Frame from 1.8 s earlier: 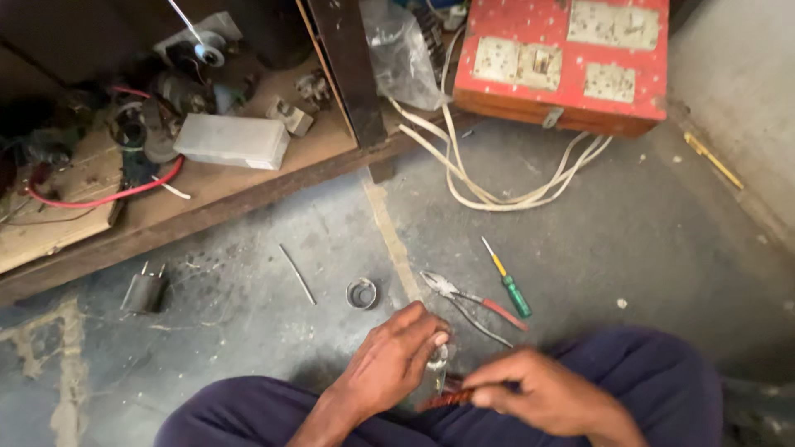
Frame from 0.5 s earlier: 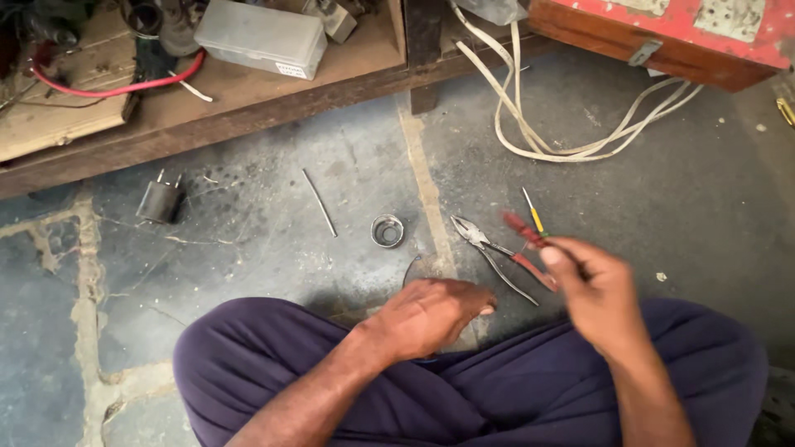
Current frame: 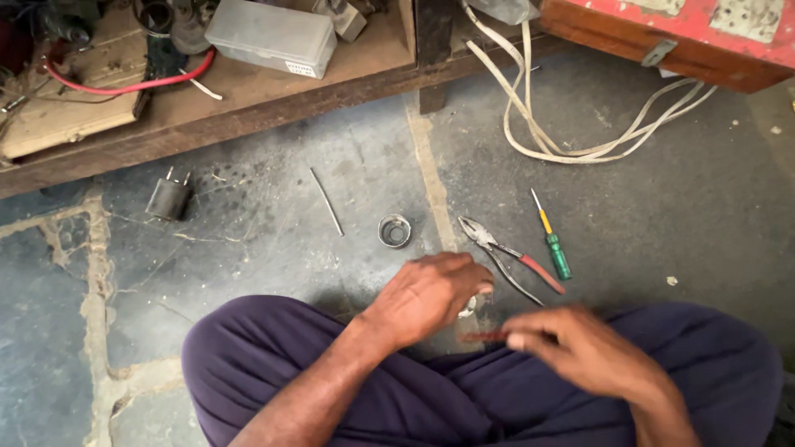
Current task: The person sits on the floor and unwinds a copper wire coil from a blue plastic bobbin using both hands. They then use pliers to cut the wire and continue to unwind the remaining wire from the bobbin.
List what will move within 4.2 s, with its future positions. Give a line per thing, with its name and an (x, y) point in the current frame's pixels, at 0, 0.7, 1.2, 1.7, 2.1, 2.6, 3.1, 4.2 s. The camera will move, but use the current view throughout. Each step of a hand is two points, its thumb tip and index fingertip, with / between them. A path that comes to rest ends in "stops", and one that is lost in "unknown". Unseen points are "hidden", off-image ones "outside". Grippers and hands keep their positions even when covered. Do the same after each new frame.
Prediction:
copper wire bundle: (487, 337) (504, 334) hidden hidden hidden (524, 318) (518, 300) (494, 273)
left hand: (485, 295)/(490, 286) (488, 297)/(502, 286) (475, 288)/(497, 270) unknown
right hand: (523, 329)/(516, 319) (539, 330)/(533, 316) (484, 291)/(490, 288) unknown

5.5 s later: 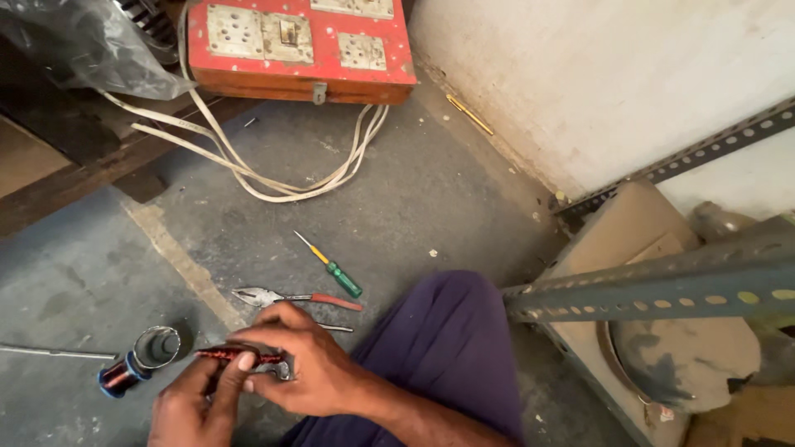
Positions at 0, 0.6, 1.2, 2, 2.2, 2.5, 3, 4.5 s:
copper wire bundle: (238, 355) (268, 358) (262, 337) (255, 346) (252, 345) (245, 341) (226, 357) (214, 367)
left hand: (245, 361)/(236, 358) (253, 377)/(261, 359) (242, 361)/(223, 323) (246, 361)/(218, 343) (248, 361)/(217, 335) (244, 360)/(208, 330) (232, 366)/(215, 346) (224, 368)/(214, 352)
right hand: (254, 384)/(232, 340) (255, 378)/(237, 352) (281, 342)/(276, 328) (280, 347)/(269, 329) (278, 349)/(268, 331) (269, 346)/(264, 336) (256, 346)/(262, 351) (250, 361)/(257, 358)

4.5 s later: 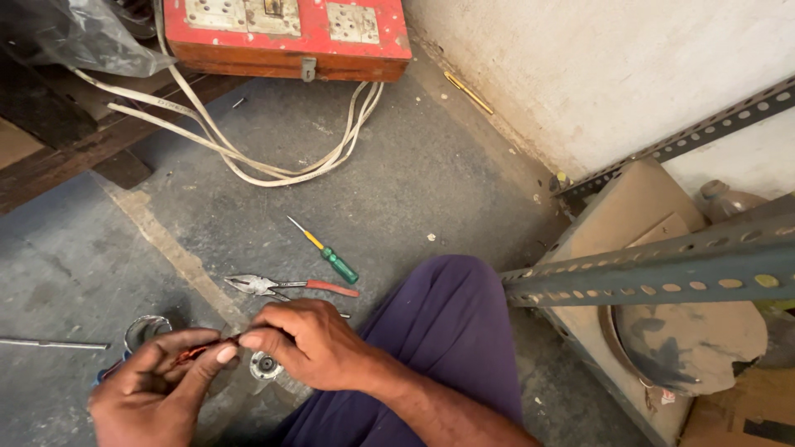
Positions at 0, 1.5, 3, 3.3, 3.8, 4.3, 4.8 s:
copper wire bundle: (211, 349) (286, 327) (292, 329) (300, 317) (292, 325) (286, 330) (286, 329)
left hand: (222, 350)/(210, 334) (273, 354)/(266, 331) (266, 352)/(266, 336) (248, 347)/(244, 323) (237, 344)/(240, 334) (256, 354)/(251, 324) (264, 353)/(265, 328)
right hand: (248, 341)/(255, 338) (328, 309)/(318, 320) (310, 328)/(309, 303) (315, 316)/(314, 291) (308, 324)/(300, 310) (314, 320)/(296, 335) (311, 309)/(302, 314)

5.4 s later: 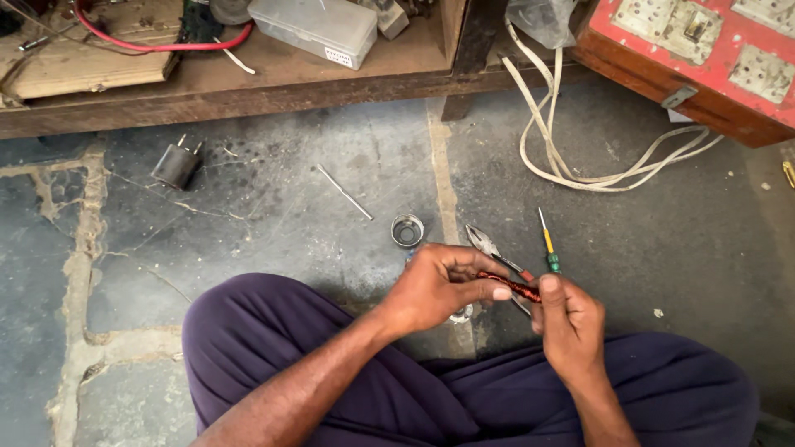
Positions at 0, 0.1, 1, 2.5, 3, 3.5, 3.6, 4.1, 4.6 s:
left hand: (500, 287)/(508, 276) (499, 283)/(504, 273) (500, 283)/(506, 275) (498, 279)/(502, 270) (495, 276)/(499, 262) (498, 282)/(505, 269) (496, 279)/(503, 265) (498, 283)/(504, 268) (510, 294)/(516, 279)
right hand: (540, 276)/(522, 281) (533, 283)/(527, 276) (530, 289)/(524, 287) (522, 294)/(525, 285) (512, 298)/(512, 286) (540, 284)/(525, 286) (532, 291)/(530, 282) (524, 300)/(528, 281) (537, 295)/(533, 288)

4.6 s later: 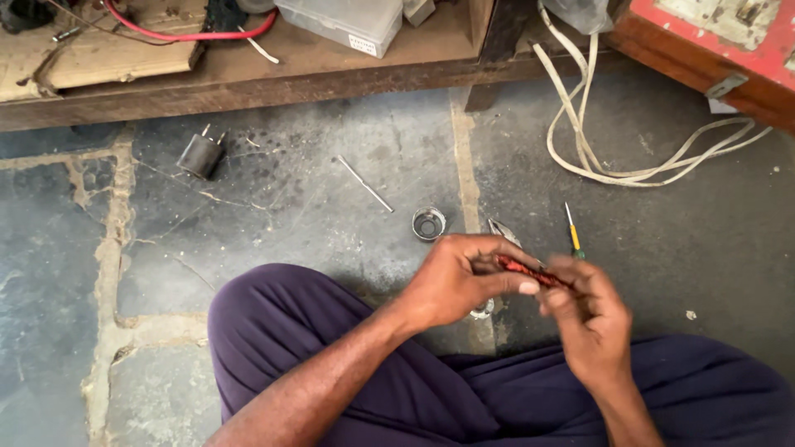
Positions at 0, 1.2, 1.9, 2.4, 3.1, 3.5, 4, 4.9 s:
copper wire bundle: (537, 274) (527, 280) (543, 291) (537, 287) (527, 294) (535, 288) (526, 286) (521, 287)
left hand: (528, 286)/(534, 271) (520, 291)/(527, 269) (520, 292)/(507, 268) (518, 283)/(488, 274) (521, 291)/(494, 276) (518, 283)/(485, 281) (524, 299)/(516, 268) (520, 307)/(511, 275)
right hand: (556, 287)/(551, 280) (562, 286)/(548, 288) (559, 286)/(545, 296) (540, 290)/(536, 290) (536, 293)/(536, 280) (553, 287)/(550, 273) (543, 287)/(540, 285) (550, 279)/(542, 291)

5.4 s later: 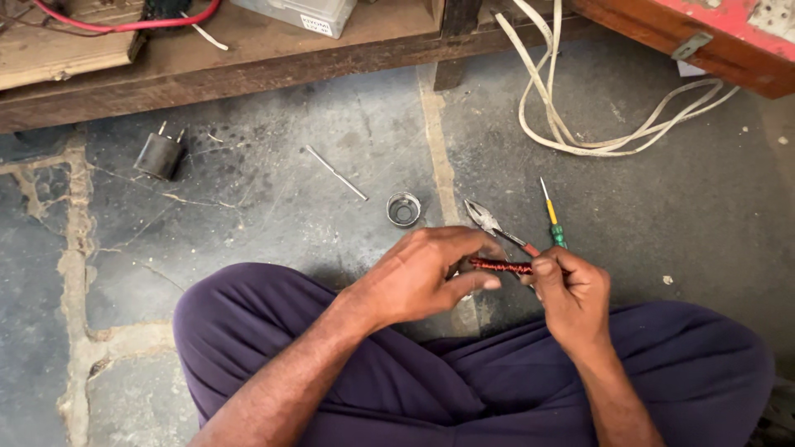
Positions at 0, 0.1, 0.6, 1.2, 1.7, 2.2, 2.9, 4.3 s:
copper wire bundle: (504, 266) (506, 259) (521, 251) (517, 262) (505, 253) (498, 259) (491, 237) (499, 259)
left hand: (502, 282)/(487, 253) (500, 271)/(479, 261) (495, 271)/(465, 271) (490, 266)/(471, 262) (486, 273)/(478, 245) (485, 270)/(501, 242) (468, 240)/(437, 253) (502, 260)/(492, 246)
right hand: (532, 254)/(525, 268) (527, 260)/(524, 260) (536, 264)/(531, 253) (519, 262)/(519, 259) (509, 254)/(510, 244) (523, 241)/(510, 266) (463, 262)/(480, 224) (517, 251)/(502, 254)

